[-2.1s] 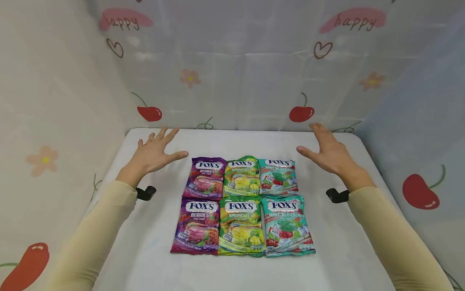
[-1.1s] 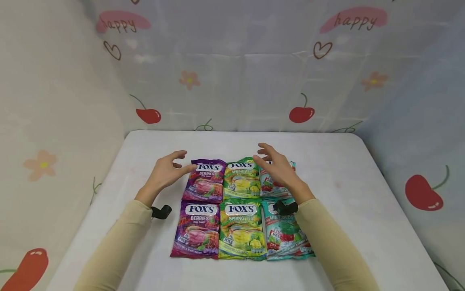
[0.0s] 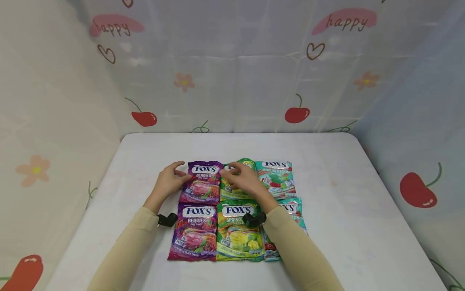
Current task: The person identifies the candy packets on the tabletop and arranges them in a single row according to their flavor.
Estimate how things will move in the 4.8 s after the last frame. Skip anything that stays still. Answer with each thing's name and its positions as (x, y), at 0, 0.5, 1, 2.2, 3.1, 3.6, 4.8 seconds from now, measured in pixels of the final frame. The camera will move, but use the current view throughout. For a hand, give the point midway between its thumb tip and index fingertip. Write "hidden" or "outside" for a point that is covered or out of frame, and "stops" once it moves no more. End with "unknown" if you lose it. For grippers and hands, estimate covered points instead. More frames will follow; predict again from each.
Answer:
purple Fox's Berries candy packet: (202, 182) (202, 182) (201, 181) (192, 155) (175, 136) (170, 137) (174, 145)
left hand: (190, 169) (191, 176) (192, 175) (181, 149) (164, 133) (162, 136) (162, 146)
right hand: (226, 168) (220, 177) (218, 178) (205, 153) (189, 142) (188, 146) (190, 154)

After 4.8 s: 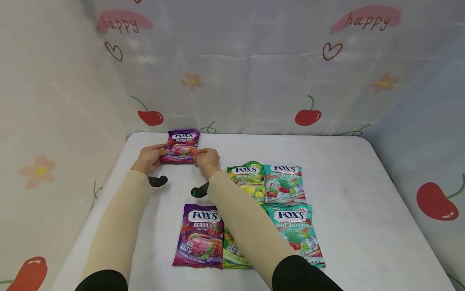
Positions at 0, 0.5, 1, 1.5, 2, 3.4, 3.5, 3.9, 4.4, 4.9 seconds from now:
left hand: (168, 146) (164, 143) (171, 138) (191, 145) (201, 151) (188, 188) (188, 191) (186, 201) (188, 215) (188, 216)
right hand: (197, 155) (199, 152) (202, 143) (211, 144) (232, 159) (241, 210) (238, 213) (232, 225) (231, 231) (227, 229)

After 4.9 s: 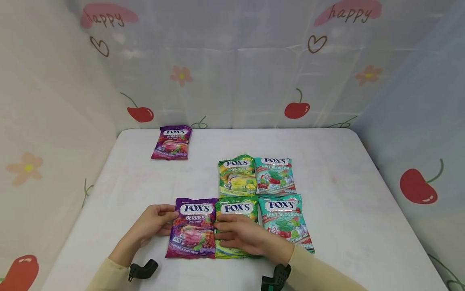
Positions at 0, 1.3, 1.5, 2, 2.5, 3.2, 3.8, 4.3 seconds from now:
purple Fox's Berries candy packet: (193, 228) (185, 217) (187, 208) (199, 184) (202, 158) (203, 140) (202, 139) (203, 143)
left hand: (180, 210) (175, 197) (176, 190) (187, 171) (188, 150) (187, 134) (187, 135) (188, 140)
right hand: (219, 221) (207, 212) (208, 207) (216, 185) (214, 163) (213, 145) (217, 139) (218, 143)

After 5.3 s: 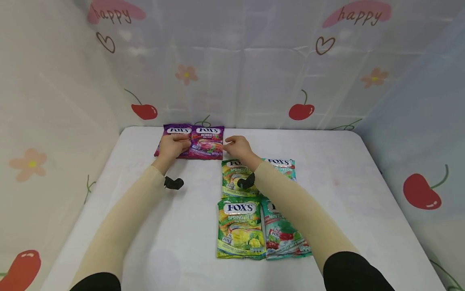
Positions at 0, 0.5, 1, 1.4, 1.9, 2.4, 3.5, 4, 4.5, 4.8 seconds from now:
green-yellow Fox's Spring Tea candy packet: (238, 179) (238, 179) (238, 179) (238, 179) (244, 177) (242, 176) (239, 176) (240, 174) (242, 166) (242, 153)
left hand: (191, 139) (204, 146) (217, 160) (224, 169) (226, 178) (223, 177) (225, 173) (227, 166) (227, 161) (228, 150)
right hand: (226, 143) (234, 147) (249, 157) (256, 164) (260, 170) (260, 171) (256, 170) (256, 169) (255, 162) (255, 150)

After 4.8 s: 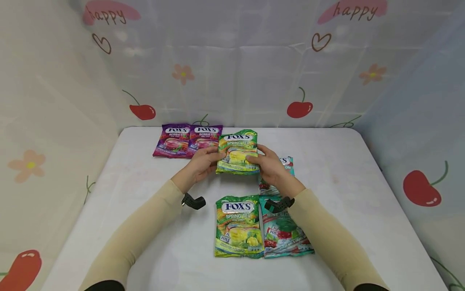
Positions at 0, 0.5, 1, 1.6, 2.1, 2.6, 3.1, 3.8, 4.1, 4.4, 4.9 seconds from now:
green-yellow Fox's Spring Tea candy packet: (238, 152) (240, 134) (239, 136) (236, 142) stops
left hand: (225, 149) (224, 132) (225, 134) (223, 141) (223, 141) (221, 142) (226, 152) (221, 177) (219, 186) (216, 195) (217, 209)
right hand: (252, 149) (251, 134) (249, 135) (250, 140) (251, 141) (256, 138) (253, 147) (261, 172) (263, 182) (262, 197) (264, 212)

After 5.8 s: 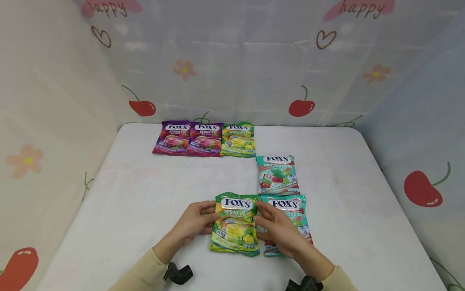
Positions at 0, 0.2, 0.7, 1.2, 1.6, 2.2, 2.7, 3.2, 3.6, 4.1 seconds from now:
green-yellow Fox's Spring Tea candy packet: (235, 224) (234, 223) (236, 218) (243, 201) (255, 184) (261, 159) (270, 145) (270, 133) (272, 136) (271, 139)
left hand: (221, 209) (220, 207) (221, 201) (231, 186) (241, 172) (247, 156) (255, 143) (256, 134) (258, 137) (257, 138)
right hand: (257, 209) (258, 207) (259, 200) (262, 194) (269, 179) (271, 156) (279, 141) (281, 129) (282, 133) (283, 136)

